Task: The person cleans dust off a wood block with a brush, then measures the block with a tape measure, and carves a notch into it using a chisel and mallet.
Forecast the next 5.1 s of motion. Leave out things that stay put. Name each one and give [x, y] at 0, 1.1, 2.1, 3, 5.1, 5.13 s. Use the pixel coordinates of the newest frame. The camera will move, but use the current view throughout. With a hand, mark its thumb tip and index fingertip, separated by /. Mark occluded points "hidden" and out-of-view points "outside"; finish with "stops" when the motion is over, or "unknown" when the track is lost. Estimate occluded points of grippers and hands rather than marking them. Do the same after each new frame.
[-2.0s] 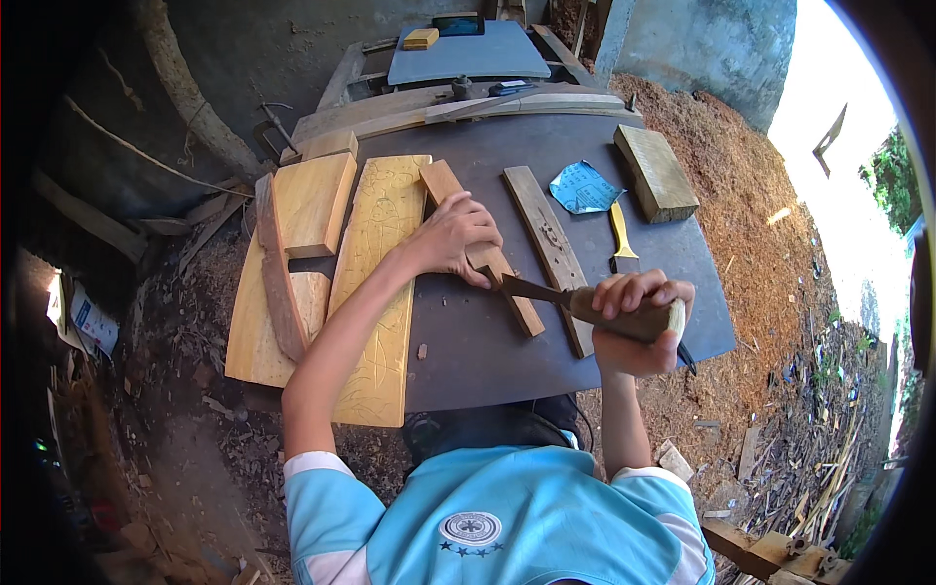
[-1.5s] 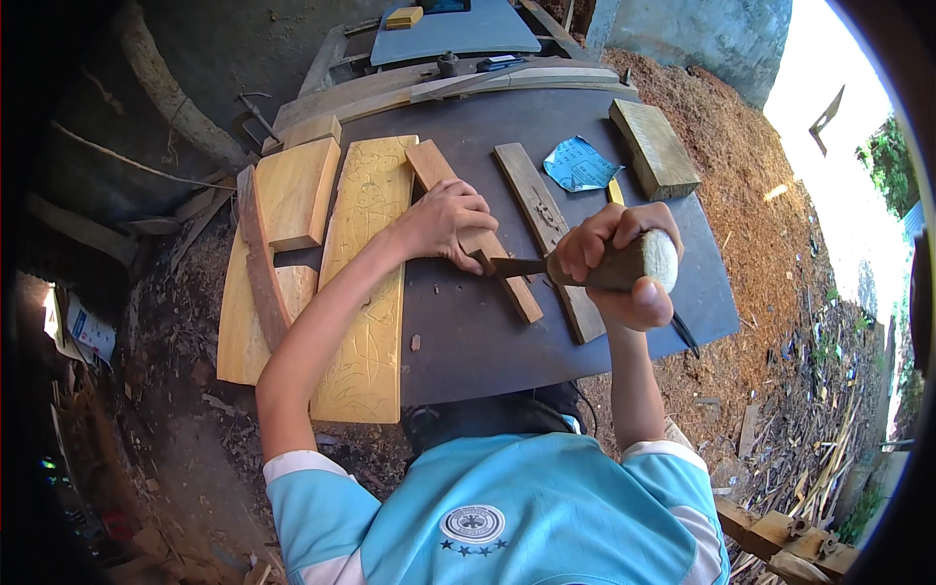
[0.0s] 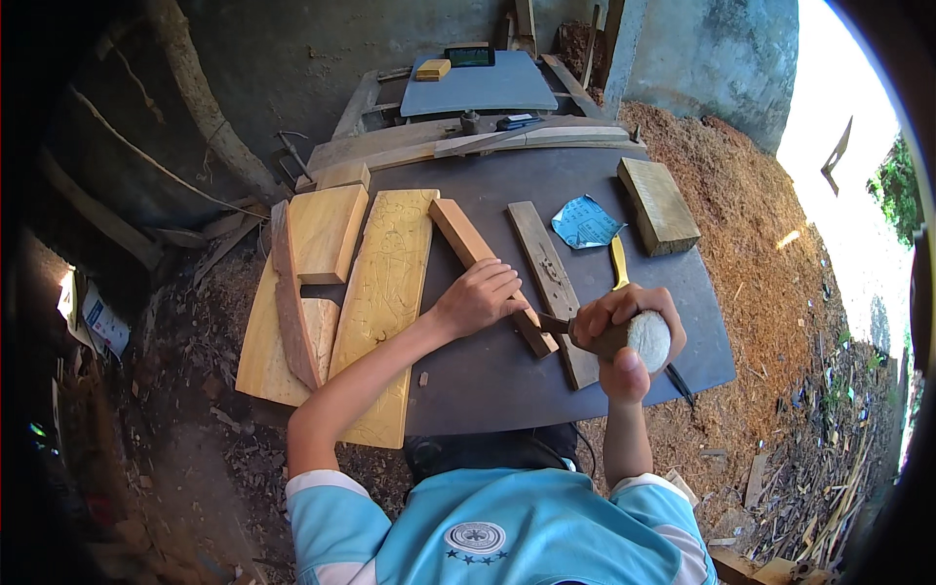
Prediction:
wooden-handled chisel: [605, 335] [586, 313] [548, 260] [523, 265] [571, 246] [571, 245]
gray-brown wooden mallet plank: [551, 281] [551, 281] [551, 281] [560, 298] [622, 185] [619, 183]
left hand: [524, 305]/[516, 286] [486, 283]/[499, 248] [502, 214]/[518, 180] [546, 275]/[553, 249] [605, 258]/[597, 237] [602, 261]/[596, 241]
right hand: [623, 359]/[621, 312] [621, 325]/[606, 280] [531, 236]/[542, 219] [571, 362]/[563, 304] [691, 303]/[693, 280] [674, 306]/[675, 283]

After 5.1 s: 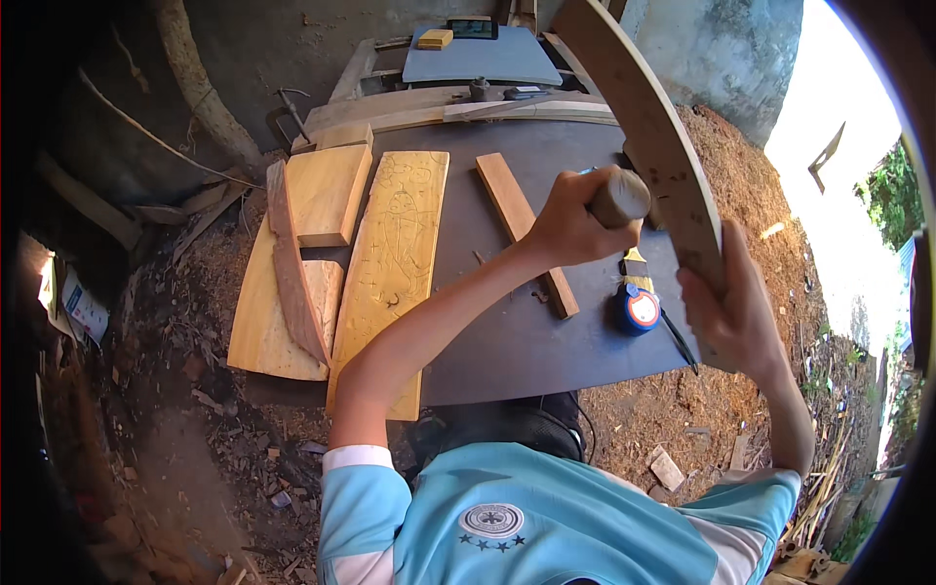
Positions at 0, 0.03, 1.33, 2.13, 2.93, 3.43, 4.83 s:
wooden-handled chisel: [605, 209] [605, 209] [592, 201] [531, 184] [385, 184] [464, 173] [557, 194]
gray-brown wooden mallet plank: [665, 154] [667, 151] [583, 229] stops
left hand: [637, 223]/[631, 203] [634, 226]/[629, 206] [619, 220]/[611, 205] [568, 215]/[559, 201] [425, 160]/[402, 159] [496, 120]/[480, 134] [599, 205]/[584, 200]
right hand: [716, 271]/[718, 250] [704, 272]/[704, 251] [574, 263]/[577, 239] [532, 304]/[552, 287] [521, 274]/[520, 266] [564, 225]/[567, 213] [548, 303]/[559, 301]

